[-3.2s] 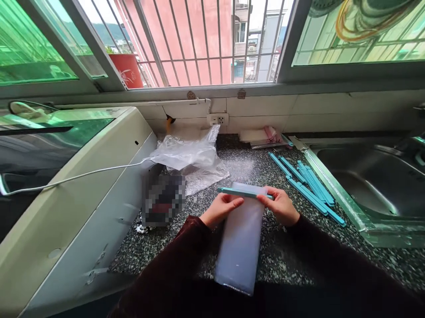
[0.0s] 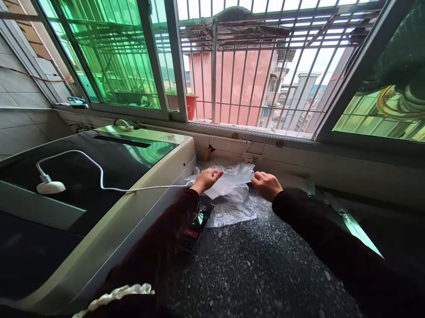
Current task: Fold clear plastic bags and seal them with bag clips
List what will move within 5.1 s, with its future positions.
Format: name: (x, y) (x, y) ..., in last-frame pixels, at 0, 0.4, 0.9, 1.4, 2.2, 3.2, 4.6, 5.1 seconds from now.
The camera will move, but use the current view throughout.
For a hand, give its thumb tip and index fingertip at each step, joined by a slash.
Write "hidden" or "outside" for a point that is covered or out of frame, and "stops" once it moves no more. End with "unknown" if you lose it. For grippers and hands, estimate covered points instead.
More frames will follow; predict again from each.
clear plastic zip bag: (231, 181) (230, 180) (233, 183) (238, 182) (301, 281) outside (299, 314) (304, 299)
left hand: (219, 174)/(218, 173) (215, 171)/(217, 171) (217, 174)/(217, 172) (226, 179)/(225, 178) (249, 278)/(255, 278) (245, 249)/(237, 254) (276, 259)/(271, 264) (271, 257)/(258, 260)
right hand: (254, 179)/(253, 183) (246, 184)/(244, 186) (249, 196)/(252, 198) (251, 194)/(249, 197) outside (303, 268)/(304, 269) (288, 239)/(287, 237) (292, 234)/(295, 239)

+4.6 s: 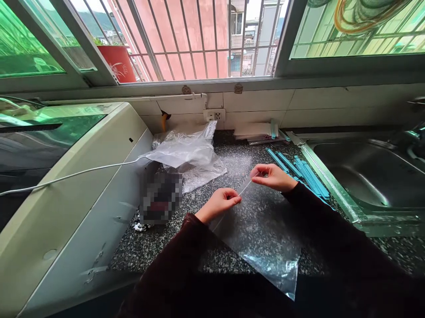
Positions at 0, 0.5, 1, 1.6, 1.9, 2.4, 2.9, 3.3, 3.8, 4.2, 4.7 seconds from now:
clear plastic zip bag: (259, 231) (264, 220) (258, 194) (244, 189) (249, 199) (244, 195) (248, 187) (235, 186) (230, 198) (225, 198) (232, 222)
left hand: (241, 199)/(239, 205) (238, 200)/(228, 206) (229, 190)/(226, 200) (221, 189)/(219, 197) (222, 204)/(209, 212) (221, 180)/(218, 181) (219, 185)/(217, 187) (208, 173)/(209, 170) (199, 172)/(201, 172) (199, 172)/(199, 174) (215, 182)/(212, 185)
right hand: (249, 180)/(250, 179) (255, 175)/(257, 178) (267, 165)/(265, 158) (262, 177)/(262, 175) (266, 180)/(265, 179) (265, 177)/(263, 178) (265, 163)/(264, 167) (269, 188)/(268, 193) (268, 185)/(263, 182) (257, 193)/(262, 195) (244, 212)/(248, 214)

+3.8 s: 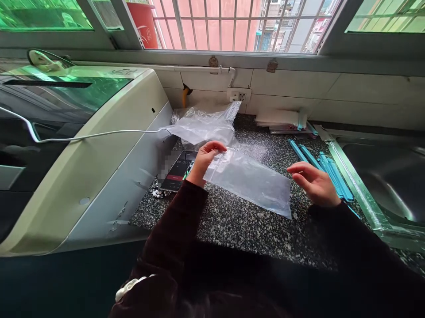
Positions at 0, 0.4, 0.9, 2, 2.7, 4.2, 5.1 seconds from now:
clear plastic zip bag: (248, 181) (243, 180) (248, 204) (266, 230) (255, 223) (250, 209) (237, 200)
left hand: (221, 150)/(222, 151) (221, 150)/(221, 152) (236, 163)/(232, 166) (253, 183)/(251, 185) (256, 180)/(246, 182) (260, 176)/(252, 182) (242, 168)/(242, 169)
right hand: (293, 175)/(285, 172) (278, 181)/(280, 185) (261, 197)/(263, 200) (266, 182)/(267, 188) (269, 180)/(274, 187) (288, 156)/(287, 160) (273, 166)/(272, 169)

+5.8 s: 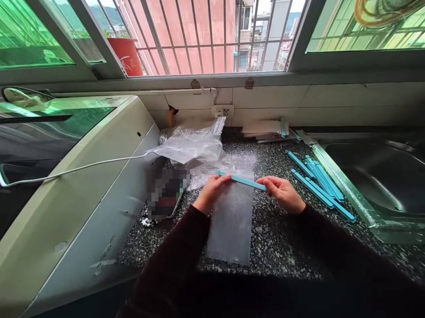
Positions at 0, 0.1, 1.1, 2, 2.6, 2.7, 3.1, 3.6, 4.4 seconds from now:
long blue bag clip: (242, 180) (236, 174) (240, 183) (241, 183) (241, 182) (241, 183) (253, 179) (264, 175) (265, 179)
left hand: (232, 175)/(230, 184) (223, 170)/(225, 175) (227, 169)/(229, 184) (229, 170)/(235, 188) (226, 170)/(236, 184) (226, 169)/(235, 182) (220, 167)/(230, 181) (213, 164)/(224, 173) (216, 163)/(224, 171)
right hand: (262, 181)/(256, 187) (268, 176)/(261, 182) (260, 188)/(255, 186) (261, 187)/(255, 184) (261, 187)/(255, 184) (262, 187)/(255, 184) (272, 178)/(267, 176) (273, 176)/(273, 173) (267, 184)/(269, 176)

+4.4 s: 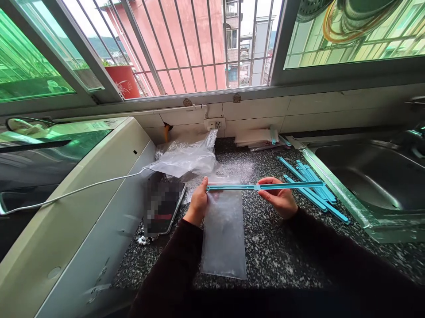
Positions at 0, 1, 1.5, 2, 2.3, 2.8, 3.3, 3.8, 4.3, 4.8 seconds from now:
clear plastic zip bag: (224, 230) (231, 221) (234, 227) (233, 225) (233, 220) (235, 222) (237, 222) (240, 226) (242, 228) (245, 228)
long blue bag clip: (256, 186) (264, 181) (260, 185) (257, 191) (254, 188) (256, 187) (257, 187) (241, 189) (237, 193) (235, 189)
left hand: (208, 175)/(217, 182) (224, 192)/(226, 188) (232, 193)/(236, 195) (229, 188)/(227, 194) (226, 188)/(224, 192) (227, 189)/(226, 191) (229, 189)/(225, 195) (232, 193)/(230, 198) (236, 194)/(235, 197) (236, 194)/(233, 201)
right hand: (258, 191)/(259, 184) (263, 183)/(266, 180) (258, 188)/(261, 185) (255, 193)/(257, 189) (257, 192)/(258, 186) (261, 191)/(258, 183) (263, 190)/(262, 183) (262, 192)/(257, 184) (259, 193)/(256, 185) (257, 192)/(255, 188)

